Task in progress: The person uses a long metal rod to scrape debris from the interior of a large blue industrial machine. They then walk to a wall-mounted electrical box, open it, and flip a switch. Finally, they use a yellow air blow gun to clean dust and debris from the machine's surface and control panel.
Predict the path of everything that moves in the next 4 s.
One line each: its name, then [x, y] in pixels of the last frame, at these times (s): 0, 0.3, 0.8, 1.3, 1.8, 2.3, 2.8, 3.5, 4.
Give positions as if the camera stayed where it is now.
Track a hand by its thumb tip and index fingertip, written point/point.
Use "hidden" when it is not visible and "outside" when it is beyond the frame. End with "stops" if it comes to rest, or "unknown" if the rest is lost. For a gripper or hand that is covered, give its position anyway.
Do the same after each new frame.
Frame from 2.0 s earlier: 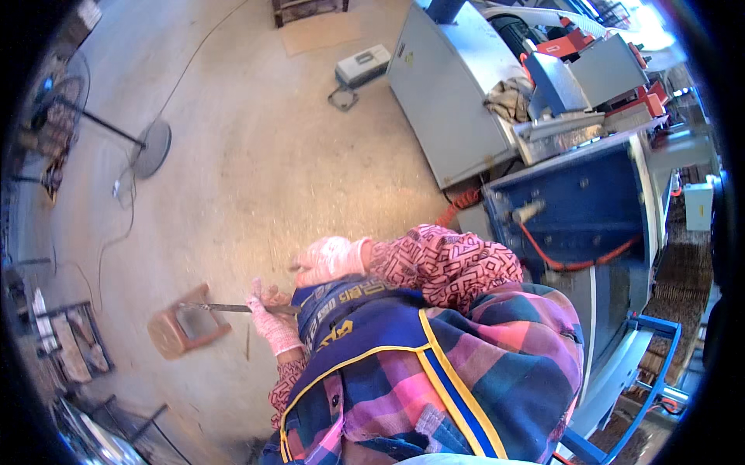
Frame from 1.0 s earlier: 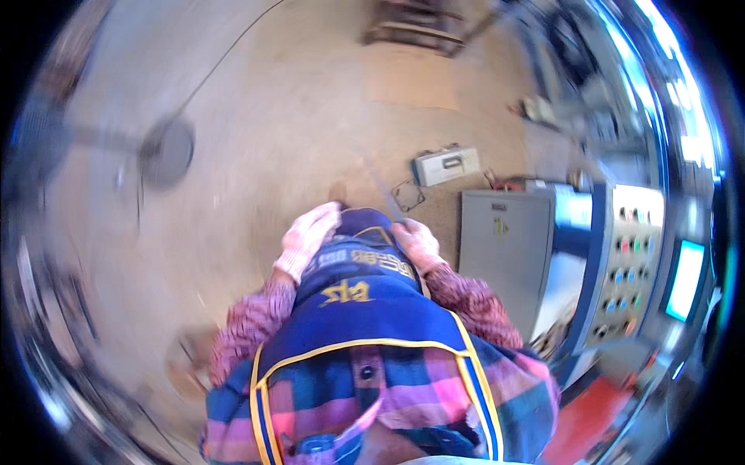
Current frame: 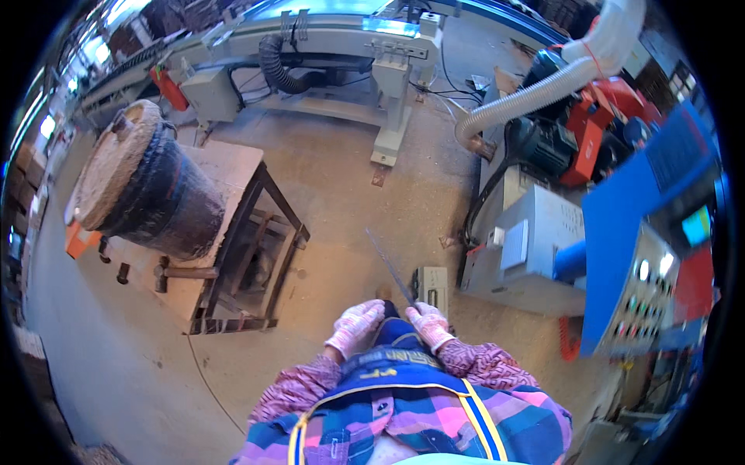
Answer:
long flat metal rod: [392, 270] [378, 186] [332, 116] [197, 97] [134, 124] [133, 112] hidden hidden hidden
left hand: [377, 309]/[380, 306] [369, 223]/[369, 225] [344, 125]/[345, 133] [250, 120]/[253, 126] [207, 124]/[208, 130] [208, 141]/[210, 149] [253, 129]/[256, 138] [373, 172]/[373, 176] [433, 227]/[433, 234]
right hand: [409, 309]/[415, 307] [403, 222]/[407, 221] [359, 131]/[365, 135] [226, 76]/[223, 76] [134, 104]/[129, 110] [156, 124]/[151, 127] [249, 128]/[251, 135] [361, 164]/[365, 173] [414, 221]/[415, 228]

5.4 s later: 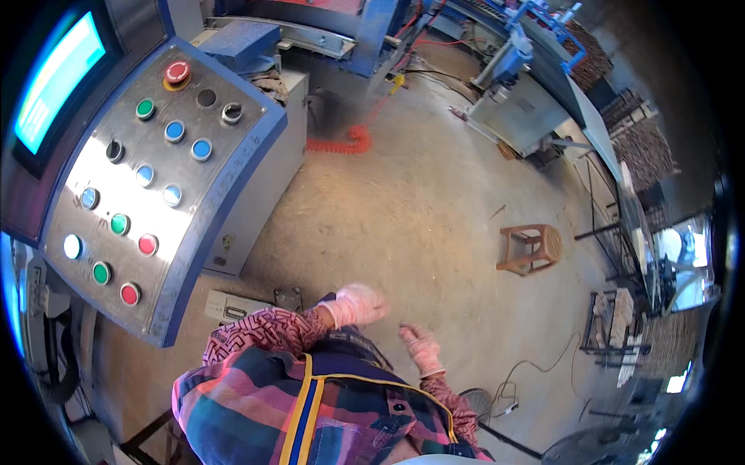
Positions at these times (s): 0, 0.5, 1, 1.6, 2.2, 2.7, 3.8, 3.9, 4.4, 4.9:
yellow air blow gun with orange coiled hose: [398, 83] [398, 83] [398, 83] [428, 99] [398, 64] [374, 50] [335, 61] [340, 74] [332, 83] [293, 132]
left hand: [384, 311]/[377, 307] [364, 199]/[357, 206] [407, 152]/[399, 161] [419, 139]/[400, 137] [434, 118]/[420, 115] [409, 170]/[388, 175] [418, 179]/[402, 185] [417, 181]/[401, 187] [419, 182]/[403, 189] [418, 195]/[403, 204]
right hand: [402, 330]/[404, 324] [418, 145]/[416, 151] [388, 89]/[392, 90] [426, 103]/[420, 102] [393, 65]/[385, 71] [369, 52]/[367, 57] [336, 67]/[333, 75] [336, 79]/[336, 87] [328, 95]/[329, 99] [298, 145]/[300, 149]

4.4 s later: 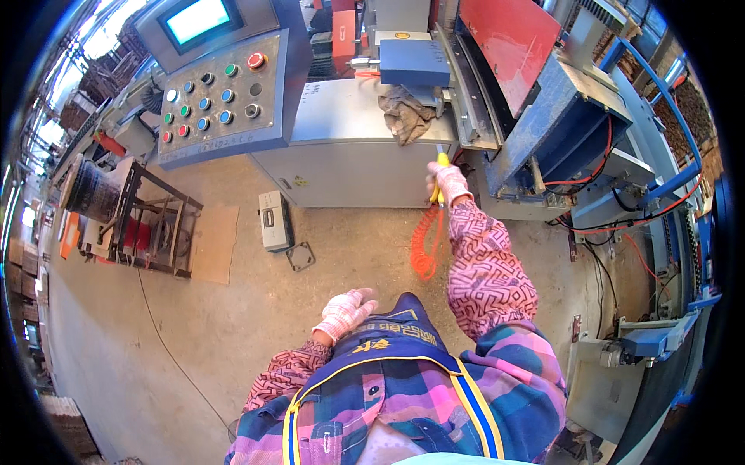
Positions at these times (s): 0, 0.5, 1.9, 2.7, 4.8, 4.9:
yellow air blow gun with orange coiled hose: [442, 164] [367, 166] [247, 49] [597, 164] [518, 232] [505, 231]
left hand: [374, 305]/[368, 294] [360, 309]/[353, 300] [336, 294]/[331, 285] [372, 300]/[373, 290] stops
right hand: [425, 169]/[427, 175] [358, 177]/[363, 182] [238, 68]/[241, 72] [586, 148]/[582, 168] [501, 226]/[505, 239] [499, 227]/[504, 239]

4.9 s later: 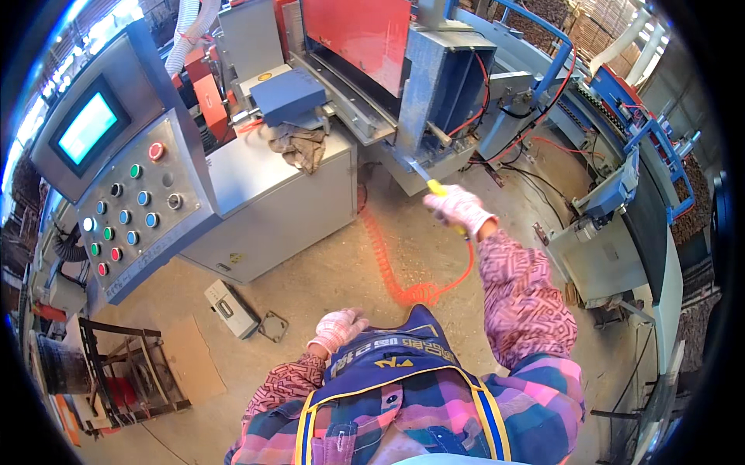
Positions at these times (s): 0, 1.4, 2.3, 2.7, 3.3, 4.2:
yellow air blow gun with orange coiled hose: [439, 191] [490, 69] [445, 48] [477, 45] [500, 65] [580, 103]
left hand: [367, 322]/[361, 314] [506, 187]/[499, 182] [502, 161]/[490, 159] [504, 168]/[492, 172] [503, 163]/[491, 164] [521, 150]/[514, 148]
right hand: [432, 191]/[440, 199] [489, 75]/[499, 82] [446, 54]/[446, 55] [476, 50]/[477, 52] [507, 70]/[505, 69] [575, 102]/[576, 111]

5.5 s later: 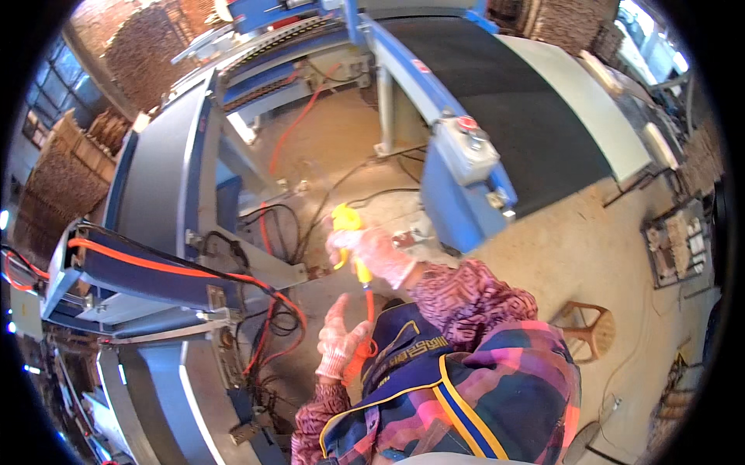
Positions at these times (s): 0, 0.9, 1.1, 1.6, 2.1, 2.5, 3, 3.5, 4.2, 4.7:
yellow air blow gun with orange coiled hose: [348, 224] [500, 261] [481, 326] outside hidden hidden hidden hidden hidden outside
left hand: [365, 323]/[348, 300] [496, 393]/[490, 394] [490, 423]/[482, 425] outside outside outside unknown
right hand: [335, 234]/[329, 226] [494, 258]/[484, 262] [476, 327]/[466, 334] outside unknown

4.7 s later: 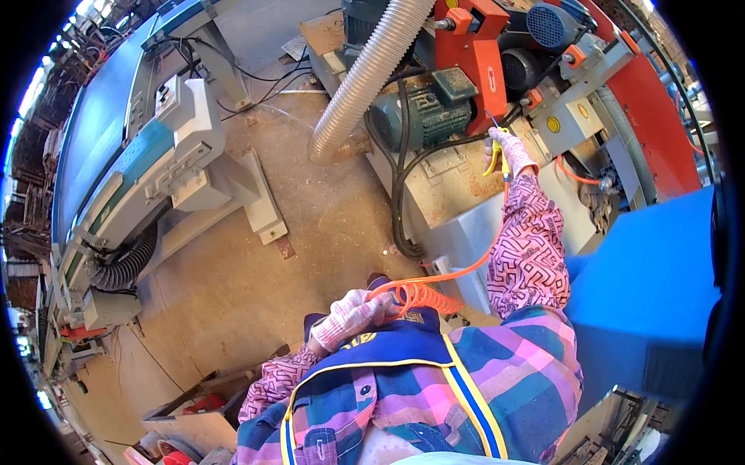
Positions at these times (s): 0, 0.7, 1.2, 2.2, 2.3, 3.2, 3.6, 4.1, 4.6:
yellow air blow gun with orange coiled hose: [502, 138] [474, 159] [520, 191] hidden hidden [481, 185] [471, 190] [469, 173] [465, 128]
left hand: [383, 300]/[388, 313] [389, 245]/[386, 259] [416, 250]/[408, 267] [447, 276]/[437, 289] [449, 271]/[440, 284] [454, 273]/[442, 283] [449, 266]/[440, 282] [429, 260]/[431, 273] [423, 251]/[426, 262]
right hand: [492, 128]/[490, 140] [465, 155]/[467, 166] [510, 182]/[514, 189] [514, 178]/[517, 175] [511, 180]/[516, 178] [471, 184]/[484, 191] [460, 190]/[471, 190] [460, 167]/[467, 180] [455, 125]/[460, 137]

